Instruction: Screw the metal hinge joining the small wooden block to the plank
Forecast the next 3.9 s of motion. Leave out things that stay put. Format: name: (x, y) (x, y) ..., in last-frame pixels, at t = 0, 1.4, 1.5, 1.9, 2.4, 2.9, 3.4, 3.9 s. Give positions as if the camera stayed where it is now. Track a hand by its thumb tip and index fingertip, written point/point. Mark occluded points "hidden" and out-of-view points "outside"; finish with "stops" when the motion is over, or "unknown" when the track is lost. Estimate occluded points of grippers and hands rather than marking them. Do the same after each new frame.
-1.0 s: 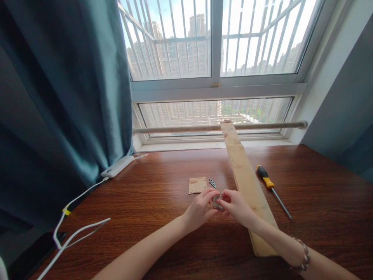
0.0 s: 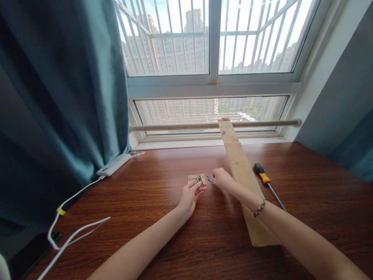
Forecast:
metal hinge: (199, 180) (195, 181) (194, 181) (211, 189) (211, 173) (217, 180) (238, 152) (229, 157)
small wooden block: (196, 180) (209, 184) (213, 183) (231, 165) (230, 168) (217, 175) (216, 161) (220, 157)
right hand: (216, 178)/(214, 180) (212, 192)/(208, 174) (217, 192)/(214, 171) (230, 175)/(231, 156) (226, 179)/(228, 162) (218, 181)/(220, 176) (239, 149)/(242, 148) (230, 154)/(229, 153)

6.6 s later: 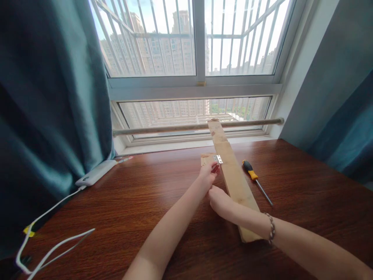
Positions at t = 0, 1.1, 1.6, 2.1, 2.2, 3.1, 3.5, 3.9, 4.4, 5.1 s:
right hand: (212, 198)/(204, 195) (242, 177)/(243, 179) (245, 181)/(245, 180) (247, 182)/(247, 180) (247, 182)/(247, 180) (221, 171)/(217, 162) (221, 172)/(217, 162) (250, 173)/(252, 176) (247, 180)/(248, 179) (244, 162)/(244, 166)

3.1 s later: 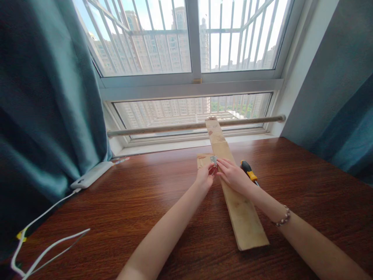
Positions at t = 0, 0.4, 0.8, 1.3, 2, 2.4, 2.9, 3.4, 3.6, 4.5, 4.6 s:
right hand: (218, 173)/(214, 163) (218, 173)/(214, 163) (249, 174)/(251, 177) (247, 182)/(248, 180) (243, 162)/(242, 167) (220, 152)/(220, 153) (219, 155)/(218, 159) (218, 155)/(216, 156) (219, 156)/(217, 157) (220, 153)/(219, 154) (220, 154)/(219, 154)

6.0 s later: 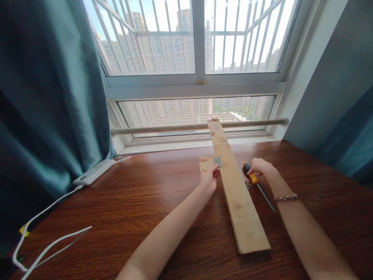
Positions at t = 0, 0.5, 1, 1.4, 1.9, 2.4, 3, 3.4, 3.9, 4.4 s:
black and yellow screwdriver: (256, 182) (259, 145) (246, 143) (242, 143) (239, 143) (239, 145) (236, 145) (233, 147) (237, 149) (271, 149)
right hand: (248, 175)/(252, 171) (262, 136)/(262, 138) (250, 137)/(253, 138) (246, 138)/(245, 140) (241, 144)/(245, 139) (238, 142)/(247, 134) (236, 143)/(247, 140) (233, 145)/(240, 141) (237, 142)/(241, 149) (266, 134)/(267, 139)

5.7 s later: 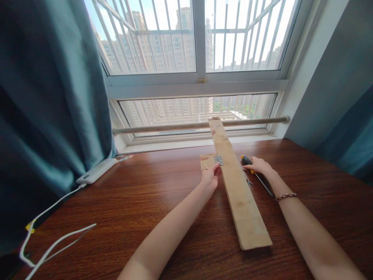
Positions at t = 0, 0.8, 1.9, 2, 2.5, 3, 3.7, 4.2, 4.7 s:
black and yellow screwdriver: (254, 173) (252, 172) (252, 172) (252, 172) (252, 172) (252, 172) (252, 172) (254, 172) (259, 151)
right hand: (244, 166)/(252, 162) (249, 181)/(248, 177) (222, 155)/(218, 155) (221, 155)/(218, 155) (220, 157)/(216, 159) (218, 156)/(214, 158) (219, 155)/(215, 149) (247, 168)/(249, 164) (255, 146)/(258, 151)

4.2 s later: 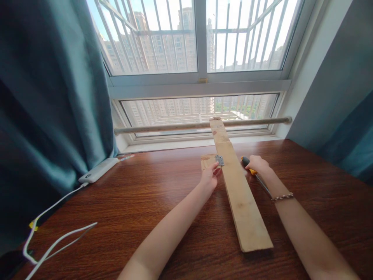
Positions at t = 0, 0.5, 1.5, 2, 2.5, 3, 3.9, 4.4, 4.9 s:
black and yellow screwdriver: (255, 173) (261, 152) (242, 145) (238, 146) (235, 145) (232, 147) (239, 148) (237, 147) (262, 146)
right hand: (248, 169)/(250, 165) (256, 147)/(259, 152) (239, 143)/(242, 144) (235, 146)/(235, 143) (232, 147)/(236, 145) (231, 149)/(234, 140) (236, 143)/(239, 149) (235, 150)/(238, 145) (257, 138)/(256, 142)

